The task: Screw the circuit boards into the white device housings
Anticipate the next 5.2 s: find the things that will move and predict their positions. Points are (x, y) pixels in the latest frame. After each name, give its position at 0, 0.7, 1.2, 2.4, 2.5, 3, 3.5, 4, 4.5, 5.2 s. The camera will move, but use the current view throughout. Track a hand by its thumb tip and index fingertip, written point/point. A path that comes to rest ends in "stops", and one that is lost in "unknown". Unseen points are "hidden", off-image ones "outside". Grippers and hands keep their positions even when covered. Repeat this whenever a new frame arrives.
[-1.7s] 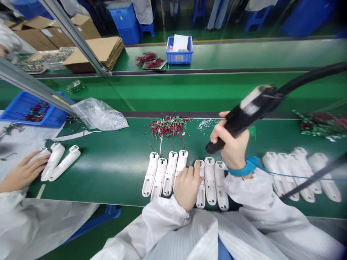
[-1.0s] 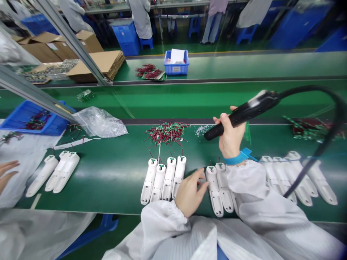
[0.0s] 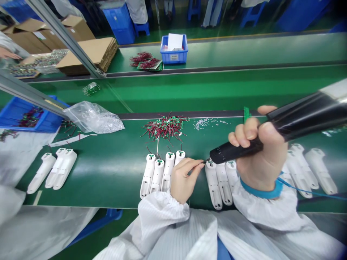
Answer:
black electric screwdriver: (287, 124) (259, 123) (237, 125) (338, 172) outside (301, 154) (255, 121) (203, 115) (199, 115) (210, 111)
white device housing: (214, 186) (214, 186) (214, 185) (251, 185) (251, 185) hidden hidden hidden hidden hidden
left hand: (202, 165)/(206, 164) (210, 175)/(212, 177) (216, 184)/(222, 185) (241, 184)/(242, 186) (234, 182)/(235, 183) (214, 173)/(216, 174) (195, 166)/(201, 163) (184, 168)/(188, 169) (185, 167)/(189, 171) (184, 163)/(188, 161)
right hand: (260, 124)/(265, 111) (219, 135)/(228, 124) (211, 134)/(218, 128) unknown

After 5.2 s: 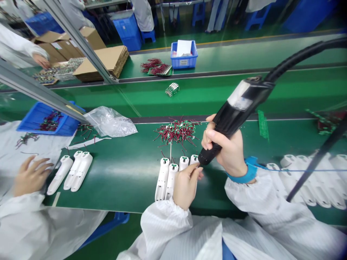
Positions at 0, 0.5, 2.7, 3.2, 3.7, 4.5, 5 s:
black electric screwdriver: (234, 116) (216, 116) hidden hidden (305, 140) (276, 99) outside
white device housing: (194, 165) (194, 169) (269, 194) stops
white device housing: (183, 168) (183, 168) (183, 168) (183, 168) (205, 185) (222, 186) (222, 187)
white device housing: (171, 183) (171, 183) (171, 183) (171, 183) (194, 193) (211, 191) (211, 192)
white device housing: (162, 181) (162, 181) (162, 181) (162, 181) (184, 186) (203, 190) (209, 205)
white device housing: hidden hidden (139, 185) (148, 175) (174, 183) (192, 188) (195, 170)
white device housing: hidden hidden (134, 176) (139, 173) (164, 179) (181, 190) (182, 181)
white device housing: hidden hidden (124, 174) (131, 172) (156, 178) (171, 185) (173, 185)
white device housing: hidden hidden (105, 179) (118, 178) (147, 174) (164, 182) (170, 189)
left hand: (199, 168)/(202, 165) (197, 180)/(203, 177) (132, 183)/(113, 164) (143, 175)/(122, 168) (166, 181)/(147, 169) (173, 183)/(165, 167) (226, 175)/(226, 161)
right hand: (206, 131)/(208, 120) (194, 126)/(199, 120) unknown

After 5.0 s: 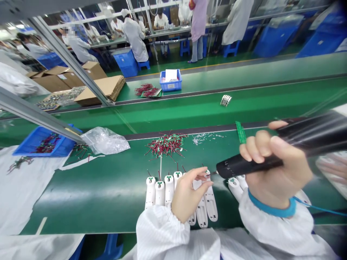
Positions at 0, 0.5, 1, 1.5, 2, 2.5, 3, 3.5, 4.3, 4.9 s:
black electric screwdriver: (290, 144) (293, 146) (288, 144) (281, 147) (234, 138) (225, 138) (251, 137) (252, 140) (258, 137) (265, 139)
left hand: (210, 182)/(209, 169) (206, 180)/(209, 179) (206, 181)/(208, 178) (207, 181)/(211, 181) (213, 190)/(214, 189) (214, 190)/(214, 192) (210, 187)/(211, 186) (207, 187)/(209, 186) (205, 186)/(209, 186) (202, 184)/(205, 186)
right hand: (270, 142)/(274, 128) (266, 143)/(270, 129) (262, 142)/(266, 130) (237, 150)/(245, 137) (213, 142)/(218, 137) (206, 141)/(212, 137) (220, 149)/(224, 137) (222, 151)/(225, 140) (228, 148)/(232, 137) (233, 148)/(239, 137)

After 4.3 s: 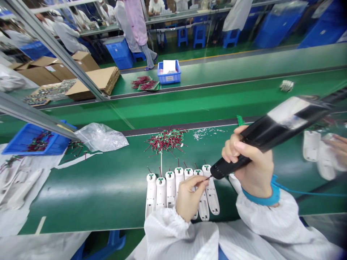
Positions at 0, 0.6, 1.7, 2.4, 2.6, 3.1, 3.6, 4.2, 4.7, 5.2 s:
black electric screwdriver: (268, 131) (277, 134) (256, 137) (218, 136) (215, 136) (242, 135) (242, 137) (219, 135) (220, 135) (224, 135)
left hand: (207, 182)/(211, 181) (203, 179)/(207, 181) (205, 182)/(208, 184) (208, 188)/(208, 190) (207, 188)/(208, 190) (204, 184)/(205, 186) (205, 183)/(205, 186) (205, 187)/(206, 188) (204, 187)/(206, 188) (201, 184)/(203, 184)
right hand: (234, 143)/(238, 132) (240, 144)/(247, 132) (222, 150)/(227, 138) (198, 144)/(203, 138) (196, 143)/(201, 137) (214, 149)/(216, 138) (213, 150)/(216, 139) (200, 140)/(203, 134) (201, 140)/(204, 134) (205, 139)/(208, 133)

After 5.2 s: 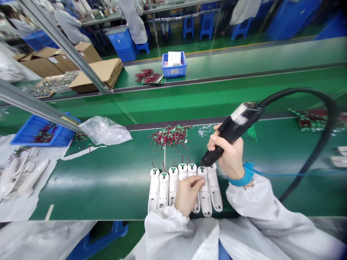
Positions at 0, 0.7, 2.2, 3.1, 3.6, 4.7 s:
black electric screwdriver: (232, 132) (249, 129) (219, 132) (244, 134) (239, 126) (260, 123)
left hand: (204, 181)/(206, 181) (203, 177)/(205, 176) (207, 185)/(209, 186) (206, 180)/(207, 181) (218, 187)/(223, 189) (210, 180)/(212, 182)
right hand: (211, 136)/(215, 129) (226, 136)/(229, 126) (198, 140)/(203, 134) (214, 146)/(217, 135) (213, 136)/(219, 129) (231, 137)/(233, 126)

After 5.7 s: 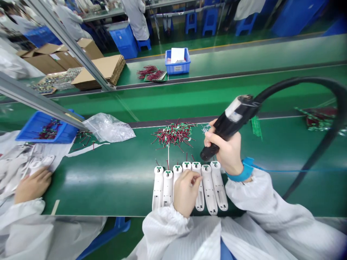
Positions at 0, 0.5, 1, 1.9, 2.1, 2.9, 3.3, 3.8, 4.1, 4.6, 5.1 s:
black electric screwdriver: (229, 124) (219, 126) (208, 127) outside (346, 164) (235, 114) (311, 120) (330, 143) (326, 144) (326, 144) (332, 146)
white device housing: (219, 186) (219, 186) (219, 186) (246, 175) (256, 175) (257, 179) (258, 182) stops
white device housing: (209, 190) (209, 190) (209, 190) (236, 181) (243, 181) hidden hidden hidden hidden hidden hidden
white device housing: (198, 188) (199, 187) (199, 187) (225, 183) (233, 181) (242, 181) stops
white device housing: (187, 168) (187, 168) (187, 168) (187, 168) (187, 168) (186, 186) (206, 188) (216, 190) stops
white device housing: (177, 181) (177, 181) (177, 181) (177, 181) (177, 181) (176, 189) (196, 189) (211, 182) stops
white device housing: (168, 188) (168, 188) (168, 188) (168, 188) (168, 188) (166, 194) (183, 193) hidden hidden hidden hidden
white device housing: (158, 188) (158, 188) (158, 188) (158, 188) (158, 188) (156, 190) (175, 186) (183, 181) stops
left hand: (200, 177)/(202, 179) (200, 181)/(205, 184) (200, 182)/(204, 182) (225, 188)/(229, 181) (230, 186)/(236, 181) (154, 176)/(149, 174) (173, 176)/(172, 172) (215, 182)/(216, 171) (221, 181)/(222, 181) (219, 179)/(224, 179) (216, 178)/(222, 181)
right hand: (206, 133)/(211, 125) (198, 134)/(203, 128) (190, 138)/(193, 131) (302, 156)/(324, 146) (296, 158)/(315, 152) (218, 112)/(226, 106) (267, 119)/(281, 110) (304, 143)/(308, 126) (298, 142)/(302, 127) (296, 143)/(304, 128) (302, 145)/(312, 128)

